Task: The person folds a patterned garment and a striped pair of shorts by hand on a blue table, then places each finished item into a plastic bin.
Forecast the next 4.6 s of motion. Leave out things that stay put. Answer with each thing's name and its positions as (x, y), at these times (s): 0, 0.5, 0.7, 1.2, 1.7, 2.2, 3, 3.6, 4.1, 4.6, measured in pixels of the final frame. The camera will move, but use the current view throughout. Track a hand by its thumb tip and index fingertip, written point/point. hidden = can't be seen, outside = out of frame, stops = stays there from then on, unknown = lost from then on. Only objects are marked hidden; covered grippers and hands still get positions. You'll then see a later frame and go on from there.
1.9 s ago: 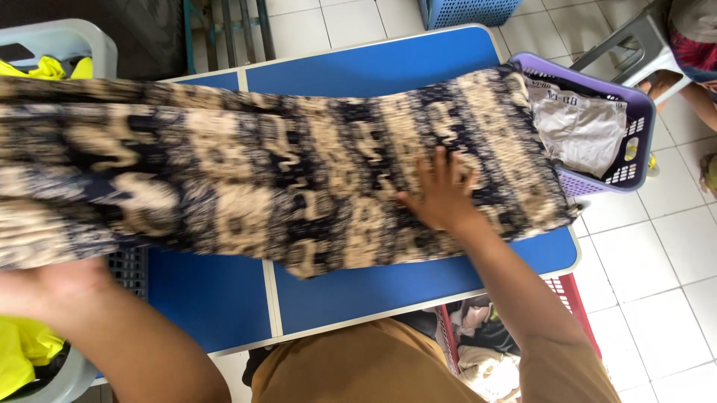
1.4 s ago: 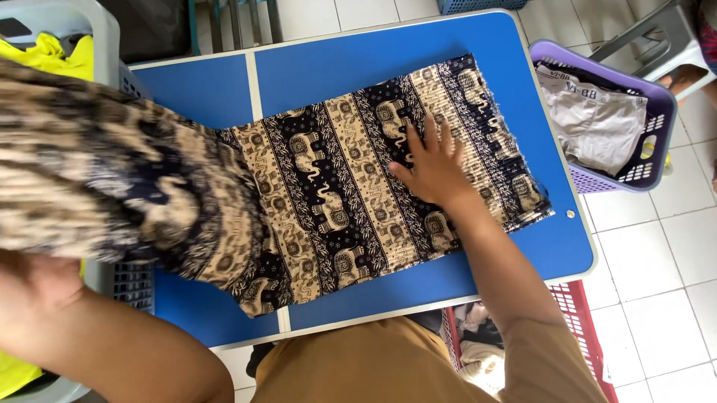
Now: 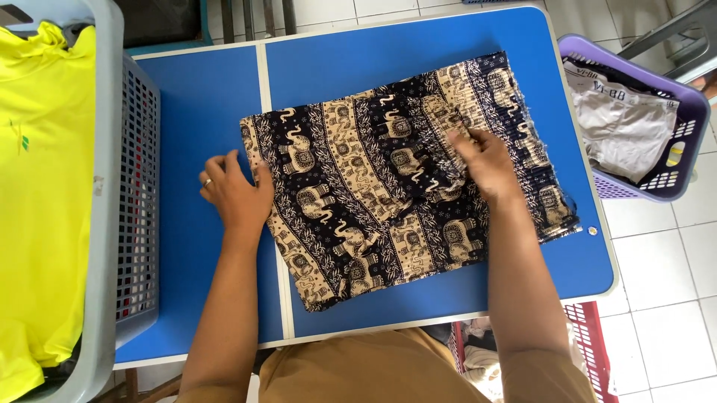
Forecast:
navy and cream elephant-print garment: (392, 185) (347, 190) (348, 191) (357, 184) (364, 179) (368, 175) (368, 178) (368, 180) (374, 184) (376, 185)
left hand: (254, 166)/(239, 156) (197, 160)/(189, 157) (226, 163)/(195, 137) (252, 170)/(214, 148) (253, 166)/(221, 142) (251, 161)/(240, 161) (321, 270)/(317, 228) (288, 271)/(307, 255) (322, 257)/(315, 236) (330, 267)/(317, 235)
right hand: (449, 131)/(467, 135) (418, 173)/(421, 163) (403, 162)/(417, 161) (473, 121)/(477, 112) (487, 119)/(494, 103) (489, 130)/(500, 107) (445, 145)/(465, 116) (465, 151)/(470, 121) (398, 172)/(414, 129) (364, 220)/(356, 166)

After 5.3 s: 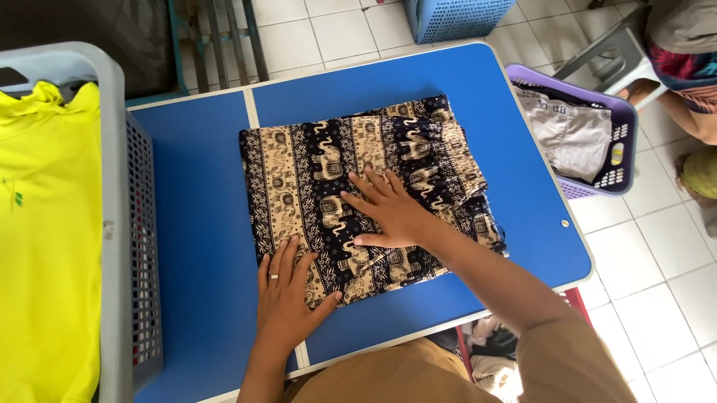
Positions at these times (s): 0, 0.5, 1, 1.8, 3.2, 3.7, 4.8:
navy and cream elephant-print garment: (365, 197) (355, 201) (360, 202) (369, 203) (367, 280) (362, 213) (347, 193)
left hand: (337, 291)/(316, 255) (336, 295)/(316, 260) (341, 303)/(317, 259) (281, 304)/(285, 291) (190, 293)/(180, 272) (215, 159)/(199, 164) (292, 191)/(269, 167)
right hand: (352, 242)/(341, 192) (427, 145)/(436, 112) (435, 163)/(451, 130) (466, 244)/(465, 202) (540, 205)/(546, 187) (444, 105)/(460, 112) (413, 146)/(439, 121)

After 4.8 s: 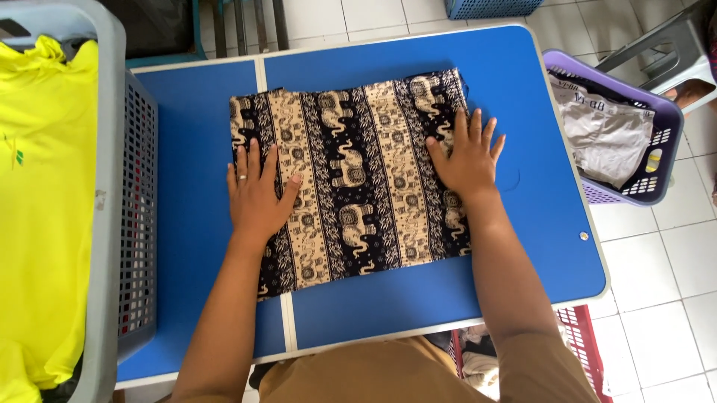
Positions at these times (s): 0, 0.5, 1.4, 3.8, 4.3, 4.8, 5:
navy and cream elephant-print garment: (353, 181) (353, 182) (351, 210) (353, 189) (356, 183) (357, 193) (348, 194)
left hand: (295, 175)/(274, 147) (266, 169)/(233, 151) (265, 175)/(245, 146) unknown
right hand: (429, 138)/(461, 112) (430, 132)/(464, 106) (419, 145)/(434, 121) (433, 146)/(468, 135) (434, 155)/(470, 137) (442, 169)/(480, 156) (440, 173)/(479, 158)

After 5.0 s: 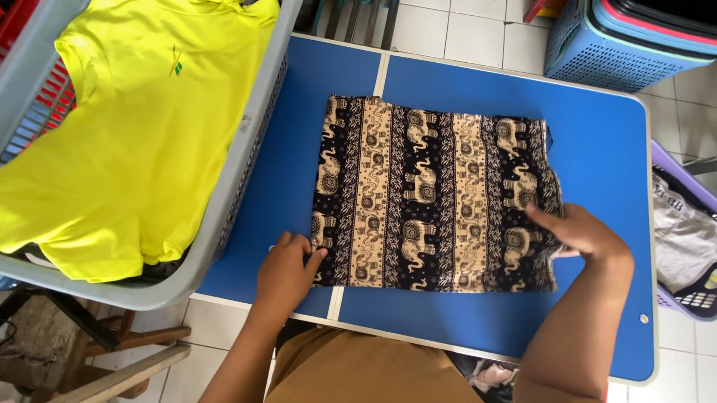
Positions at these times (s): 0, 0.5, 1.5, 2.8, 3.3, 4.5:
navy and cream elephant-print garment: (431, 196) (428, 192) (373, 190) (370, 210) (330, 234) (290, 198)
left hand: (323, 250)/(308, 257) (317, 242)/(313, 231) (373, 264)/(410, 271) (394, 333)/(364, 293) (313, 298)/(311, 271) (247, 313)/(240, 276)
right hand: (527, 206)/(566, 206) (529, 200)/(554, 213) (421, 238)/(395, 229) (436, 246)/(427, 237) (400, 364)/(389, 364) (364, 37)/(368, 31)

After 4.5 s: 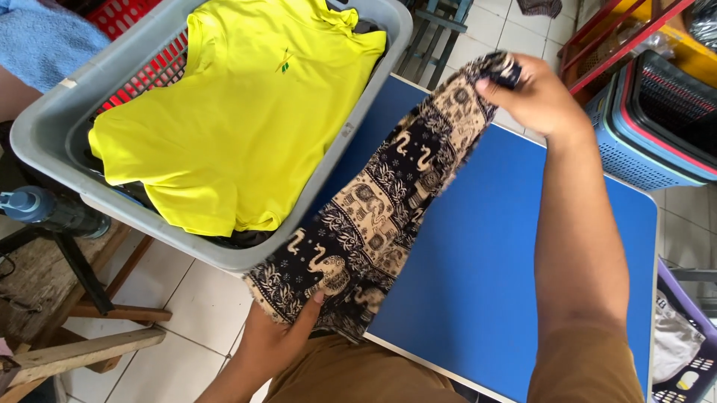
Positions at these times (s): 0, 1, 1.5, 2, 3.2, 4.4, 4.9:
navy and cream elephant-print garment: (381, 201) (358, 191) (263, 100) (255, 115) (256, 108) (253, 92) (267, 83)
left hand: (323, 296)/(321, 260) (302, 308)/(306, 261) (228, 197)/(219, 157) (99, 162)/(100, 105) (228, 143)/(194, 96) (264, 204)/(264, 189) (239, 199)/(249, 192)
right hand: (476, 87)/(478, 83) (480, 70)/(478, 66) unknown

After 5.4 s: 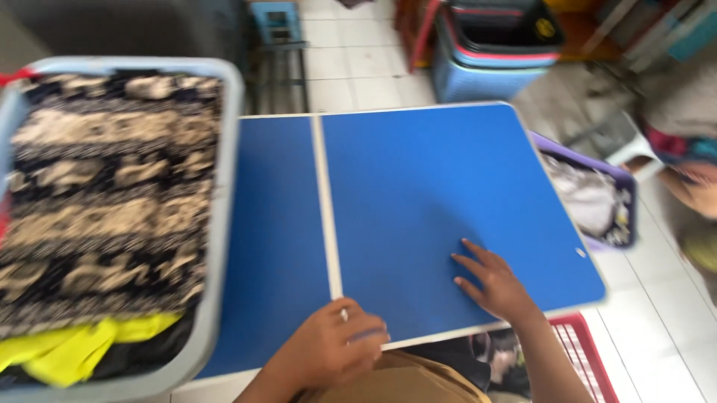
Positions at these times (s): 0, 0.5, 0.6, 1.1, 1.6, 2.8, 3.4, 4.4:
black garment with green patch: hidden outside (549, 402) (530, 381) outside (535, 365) stops
left hand: (379, 347)/(383, 342) (427, 318)/(431, 307) (433, 317)/(439, 304) (473, 295)/(468, 283) (499, 286)/(491, 281) (499, 284)/(493, 280) (498, 281)/(493, 280) (517, 298)/(528, 272)
right hand: (457, 281)/(453, 257) (571, 391)/(609, 391) (522, 397)/outside (497, 376)/(532, 387) outside (485, 394)/(505, 394) outside outside

